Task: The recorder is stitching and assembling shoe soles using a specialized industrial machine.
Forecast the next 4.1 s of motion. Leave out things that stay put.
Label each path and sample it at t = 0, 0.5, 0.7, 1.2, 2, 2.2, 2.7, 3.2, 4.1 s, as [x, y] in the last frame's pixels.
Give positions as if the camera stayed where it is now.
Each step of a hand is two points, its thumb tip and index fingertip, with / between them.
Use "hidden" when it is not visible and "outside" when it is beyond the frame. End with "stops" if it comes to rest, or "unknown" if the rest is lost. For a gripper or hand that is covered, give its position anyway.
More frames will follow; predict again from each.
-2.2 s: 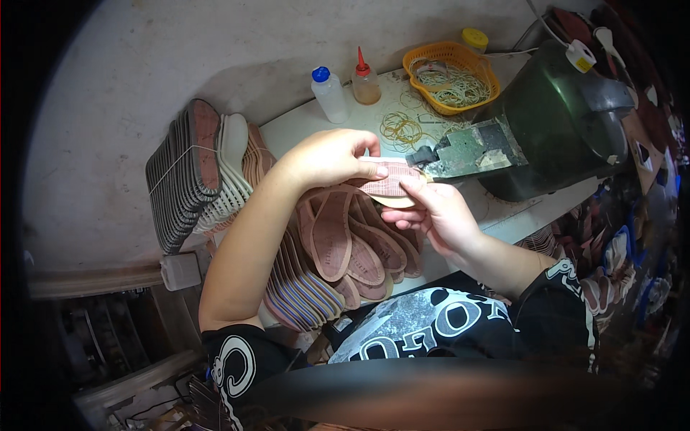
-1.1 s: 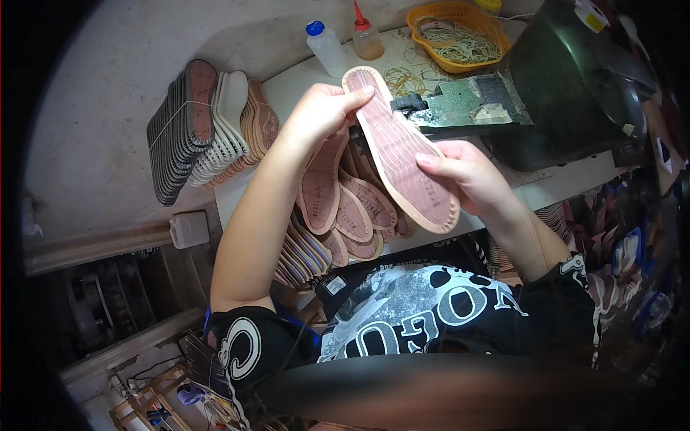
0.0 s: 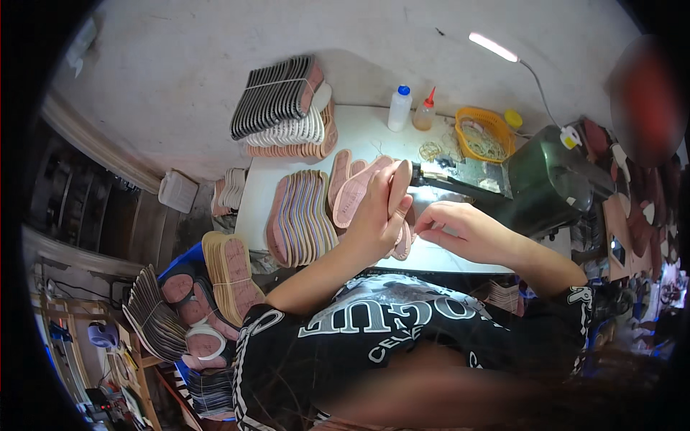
pink insole with tan edging: [400, 205] [360, 208] [352, 194] [347, 209] stops
pink insole with tan edging: [276, 221] [276, 221] [276, 221] [276, 196] [404, 175] [417, 186] [410, 190] [414, 178] [417, 166]
left hand: [409, 203]/[399, 169] [366, 190]/[375, 192] [335, 166]/[335, 168] [278, 205]/[262, 207] [397, 148]/[401, 148] [421, 167]/[424, 168] [423, 206]/[403, 166] [417, 154]/[412, 147] [425, 151]/[420, 129]
right hand: [427, 239]/[425, 231] [378, 220]/[380, 216] [365, 213]/[369, 193] [375, 226]/[371, 224] [426, 192]/[412, 202] [418, 205]/[400, 208] [407, 217]/[403, 219] [421, 214]/[409, 213] [421, 187]/[409, 186]

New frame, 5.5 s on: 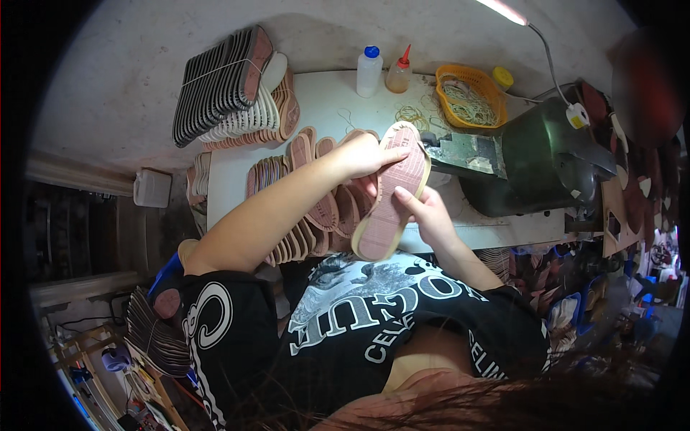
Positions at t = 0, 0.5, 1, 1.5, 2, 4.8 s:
pink insole with tan edging: [392, 192] [403, 177] [402, 154] [396, 149] [383, 155] [327, 212]
left hand: [407, 156]/[386, 175] [405, 149]/[390, 160] [397, 117]/[372, 135] [396, 148]/[414, 129] [394, 147]/[383, 138] [315, 208]/[292, 171]
right hand: [397, 193]/[388, 190] [414, 203]/[402, 198] [405, 192]/[391, 198] [404, 161]/[385, 168] [408, 154]/[383, 160] [345, 245]/[339, 231]

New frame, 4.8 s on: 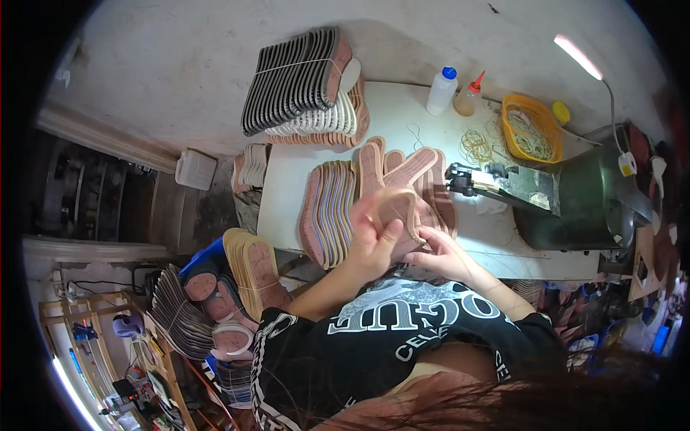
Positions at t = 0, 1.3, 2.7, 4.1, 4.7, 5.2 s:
pink insole with tan edging: [397, 224] [436, 207] stops
pink insole with tan edging: [309, 218] [460, 187] [478, 186] [469, 156] [443, 186] [476, 214]
left hand: [395, 219]/[377, 180] [448, 178]/[448, 169] [465, 154]/[458, 155] [467, 164]/[458, 147] [461, 172]/[436, 173] [478, 187]/[456, 197]
right hand: [409, 259]/[404, 244] [455, 207]/[441, 200] [472, 223]/[461, 219] [481, 184]/[459, 185] [477, 186]/[463, 188] [487, 187]/[473, 191]

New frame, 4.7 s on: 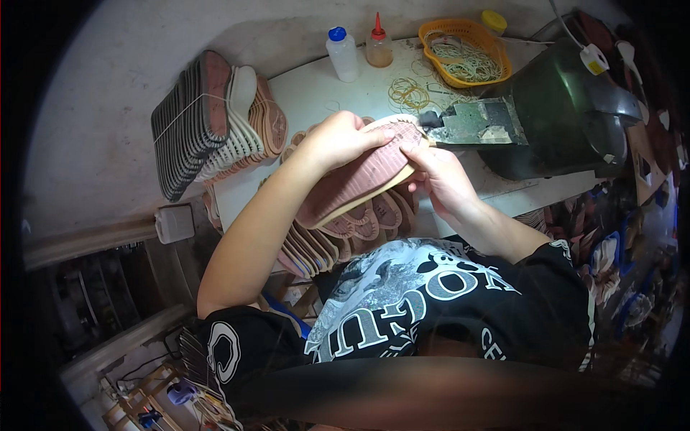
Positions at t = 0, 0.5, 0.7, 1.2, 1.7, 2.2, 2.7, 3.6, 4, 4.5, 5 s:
pink insole with tan edging: [361, 172] [405, 185] [407, 176] [405, 154] [357, 161] [356, 198] [371, 214] [378, 219] [381, 221] [385, 205] [402, 173]
left hand: [388, 138]/[365, 149] [409, 151]/[393, 168] [407, 143]/[395, 159] [387, 109]/[370, 141] [336, 129]/[340, 116] [346, 191]/[333, 172] [356, 206]/[346, 189] [365, 210]/[360, 193] [380, 215]/[376, 199] [377, 194]/[368, 176] [385, 122]/[374, 115]
right hand: [408, 149]/[396, 156] [422, 146]/[410, 155] [420, 187]/[408, 184] [423, 197]/[414, 203] [393, 221]/[386, 224] [397, 174]/[402, 179] [402, 194]/[407, 200] [403, 206]/[406, 197] [404, 186]/[409, 183] [424, 234]/[406, 227] [422, 241]/[410, 240]

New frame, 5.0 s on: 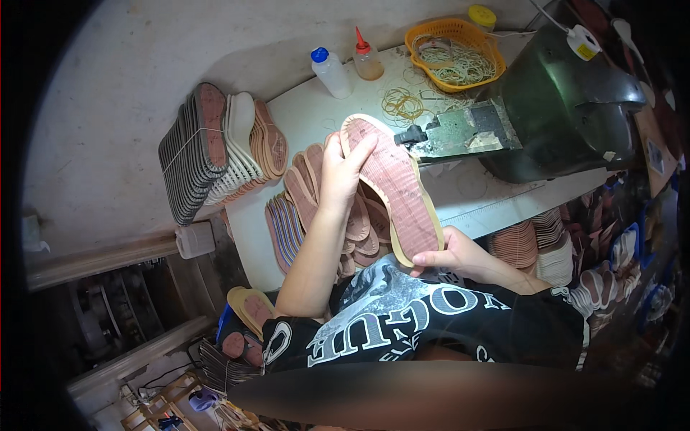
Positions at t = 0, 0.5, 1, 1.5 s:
pink insole with tan edging: [392, 189] [387, 165] [383, 149] [378, 160]
left hand: [372, 139]/[363, 131] [360, 112]/[358, 114] [377, 145]/[381, 112] [378, 148]/[366, 137]
right hand: [415, 256]/[405, 255] [416, 220]/[404, 230] [393, 173]/[378, 177] [398, 158]/[380, 165]

